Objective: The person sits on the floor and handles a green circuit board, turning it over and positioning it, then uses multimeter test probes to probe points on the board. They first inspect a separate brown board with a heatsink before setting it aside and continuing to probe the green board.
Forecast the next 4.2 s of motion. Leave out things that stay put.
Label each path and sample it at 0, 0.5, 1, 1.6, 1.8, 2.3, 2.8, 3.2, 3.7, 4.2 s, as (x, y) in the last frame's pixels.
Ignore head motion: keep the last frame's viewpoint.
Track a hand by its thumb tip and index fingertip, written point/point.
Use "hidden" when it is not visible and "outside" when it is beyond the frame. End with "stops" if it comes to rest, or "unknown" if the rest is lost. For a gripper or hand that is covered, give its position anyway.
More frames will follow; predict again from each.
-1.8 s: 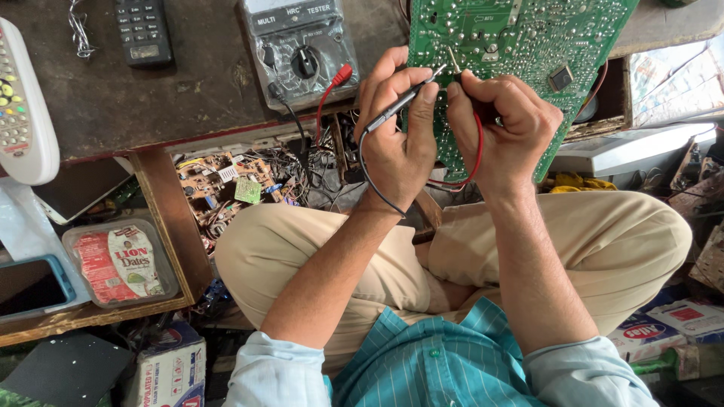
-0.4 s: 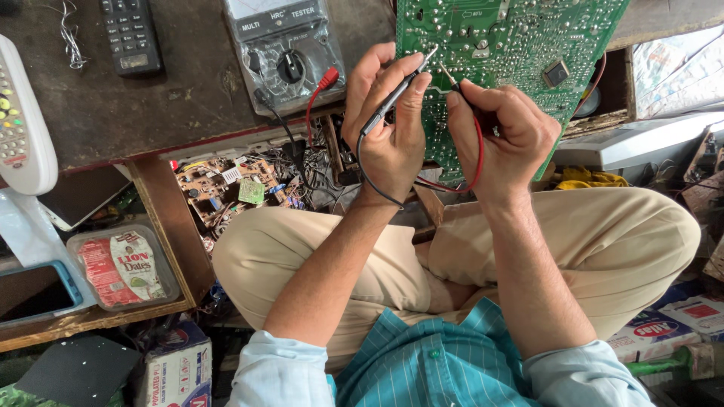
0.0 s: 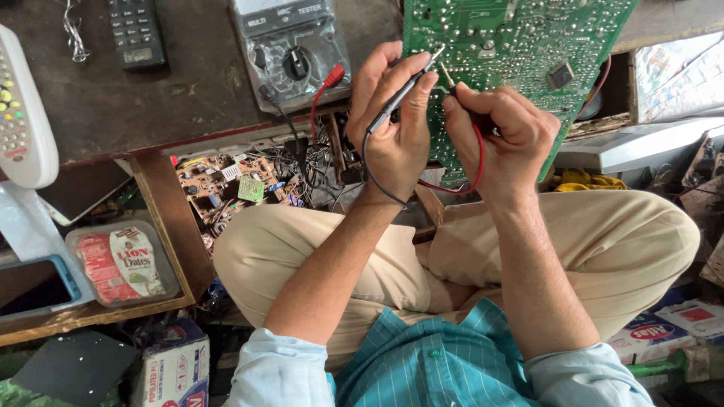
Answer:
red-lead multimeter probe: (462, 101) (462, 101) (493, 92) (485, 91) (482, 88) (477, 90) (487, 89) (486, 90) (482, 91) (476, 98)
left hand: (430, 75)/(422, 57) (429, 74)/(422, 62) (429, 83)/(420, 73) (433, 82)/(424, 67) (433, 81)/(424, 68) (432, 82)/(424, 68) (429, 79)/(421, 69) (434, 80)/(424, 65) stops
right hand: (452, 97)/(462, 99) (450, 96)/(463, 99) (488, 86)/(498, 86) (476, 83)/(486, 81) (473, 79)/(482, 76) (470, 82)/(476, 78) (479, 80)/(486, 82) (480, 84)/(489, 82) (476, 86)/(485, 83) (469, 90)/(477, 85)

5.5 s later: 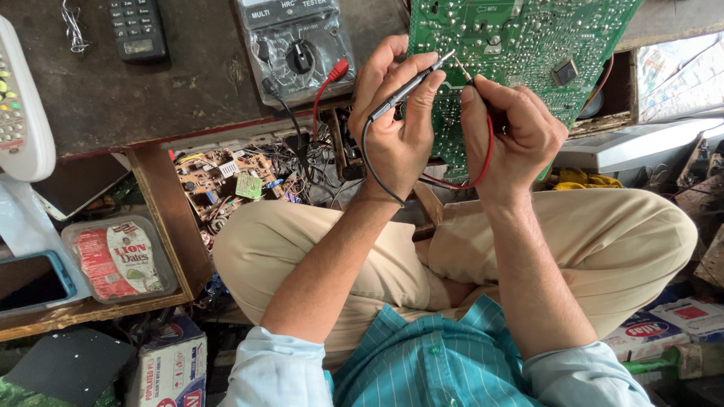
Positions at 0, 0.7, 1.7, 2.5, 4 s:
red-lead multimeter probe: (477, 93) (497, 89) (476, 96) (499, 85) (513, 89)
right hand: (471, 86)/(479, 82) (490, 85)/(499, 80) (467, 90)/(476, 90) (494, 80)/(498, 78) (509, 85)/(513, 81)

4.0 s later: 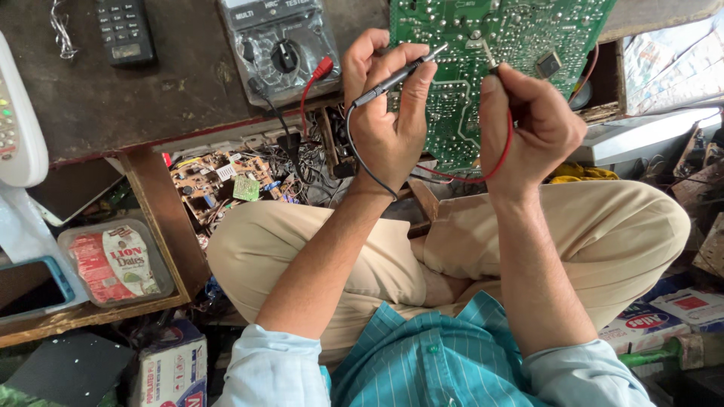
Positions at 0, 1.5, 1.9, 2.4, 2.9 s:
red-lead multimeter probe: (499, 80) (478, 88) stops
right hand: (495, 76)/(499, 72) (471, 83)/(480, 81) stops

